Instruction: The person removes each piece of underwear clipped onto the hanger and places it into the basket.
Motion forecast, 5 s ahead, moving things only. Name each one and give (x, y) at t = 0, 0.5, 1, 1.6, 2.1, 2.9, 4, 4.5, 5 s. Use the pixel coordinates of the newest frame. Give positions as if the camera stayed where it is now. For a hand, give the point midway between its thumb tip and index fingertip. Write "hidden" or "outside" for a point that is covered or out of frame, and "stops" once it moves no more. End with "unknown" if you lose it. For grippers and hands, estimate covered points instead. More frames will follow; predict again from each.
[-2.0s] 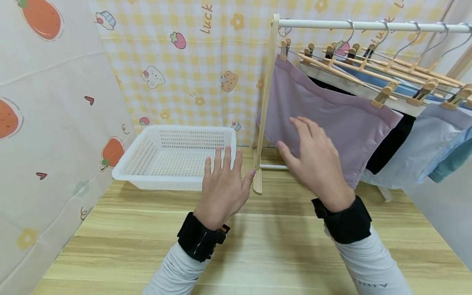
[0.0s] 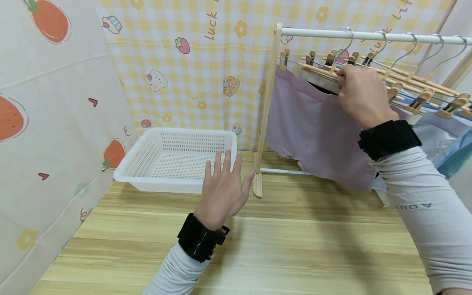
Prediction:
lilac underwear: (323, 131) (328, 126) (335, 157) (328, 177) (310, 193) (286, 196) (273, 199) (276, 209) (298, 223)
wooden clip hanger: (333, 73) (342, 71) (342, 101) (332, 131) (313, 149) (296, 155) (291, 156) stops
right hand: (342, 75) (352, 72) (352, 104) (342, 137) (324, 154) (301, 159) (287, 160) stops

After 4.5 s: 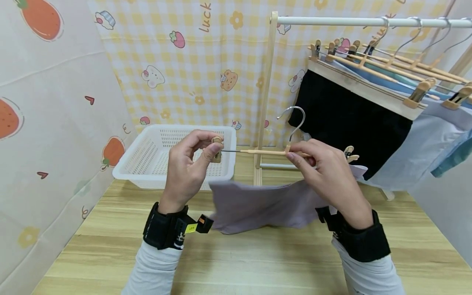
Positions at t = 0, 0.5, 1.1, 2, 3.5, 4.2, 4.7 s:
lilac underwear: (273, 205) (295, 219) (295, 220) (290, 224) (286, 204) (284, 205) (278, 222)
wooden clip hanger: (288, 152) (288, 152) (285, 154) (268, 163) (244, 151) stops
left hand: (218, 144) (219, 142) (226, 136) (262, 166) (238, 150) stops
right hand: (284, 155) (286, 155) (283, 157) (269, 167) (303, 138) (304, 144) (307, 144)

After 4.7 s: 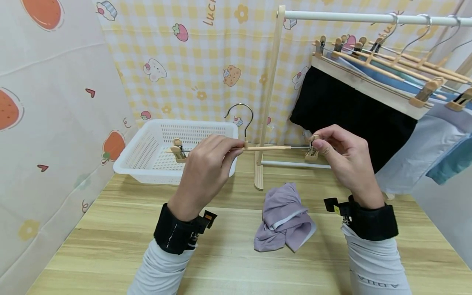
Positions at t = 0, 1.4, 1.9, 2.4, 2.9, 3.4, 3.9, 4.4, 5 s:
lilac underwear: (284, 220) (284, 220) (284, 220) (284, 220) (284, 220) (284, 220) (284, 220) (293, 222) (295, 222)
wooden clip hanger: (246, 147) (246, 150) (262, 161) (265, 161) (269, 160) (282, 151) stops
left hand: (240, 148) (242, 151) (257, 160) (259, 160) (263, 161) (282, 181) (295, 211) (290, 221) (291, 222)
right hand: (311, 141) (300, 138) (277, 153) (265, 162) (268, 164) (280, 154) stops

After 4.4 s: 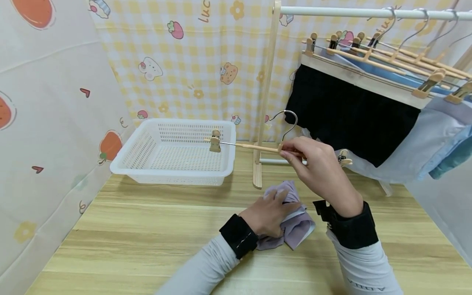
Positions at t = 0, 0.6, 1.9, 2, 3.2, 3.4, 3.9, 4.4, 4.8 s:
lilac underwear: (291, 221) (293, 221) (280, 186) (273, 176) (184, 143) (179, 145) (174, 154) (161, 161) (161, 161)
wooden clip hanger: (281, 150) (280, 150) (287, 148) (287, 147) (289, 147) (288, 148) (288, 147) (292, 146) (299, 143)
left hand: (289, 219) (289, 220) (271, 177) (264, 168) (172, 140) (164, 141) (156, 136) (173, 131) (204, 129)
right hand: (279, 153) (278, 154) (285, 151) (286, 150) (287, 150) (288, 151) (288, 151) (291, 149) (297, 146)

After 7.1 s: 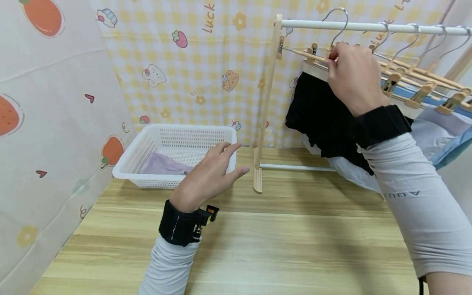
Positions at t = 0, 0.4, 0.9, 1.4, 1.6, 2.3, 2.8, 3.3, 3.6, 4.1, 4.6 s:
wooden clip hanger: (330, 60) (315, 56) (307, 66) (309, 67) (309, 68) (303, 66) stops
black underwear with beige waistband: (328, 119) (328, 119) (328, 119) (328, 119) (328, 119) (328, 119) (345, 122) (349, 124) (352, 118) (352, 143) (343, 173)
wooden clip hanger: (366, 70) (366, 70) (366, 70) (366, 70) (366, 70) (366, 70) (369, 70) (371, 68) (378, 61) (368, 84) (354, 120)
right hand: (330, 56) (315, 52) (305, 62) (311, 61) (321, 53) (384, 50) (367, 68) (368, 67) (377, 60) (367, 85) (350, 120)

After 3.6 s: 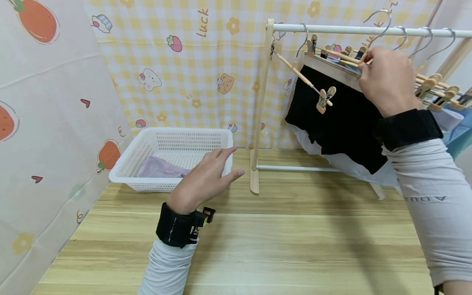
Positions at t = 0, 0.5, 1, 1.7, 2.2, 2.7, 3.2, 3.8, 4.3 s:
black underwear with beige waistband: (341, 119) (341, 143) (334, 172) (317, 188) (292, 188) (276, 192) (262, 190) (261, 192) (259, 193)
wooden clip hanger: (364, 64) (354, 87) (342, 121) (314, 148) (300, 152) (290, 152) (284, 151) stops
left hand: (237, 160) (236, 159) (235, 159) (232, 157) (229, 140) (220, 132) (215, 137) (218, 145) (216, 146)
right hand: (366, 62) (357, 86) (341, 121) (312, 149) (298, 156) (288, 156) (281, 154) stops

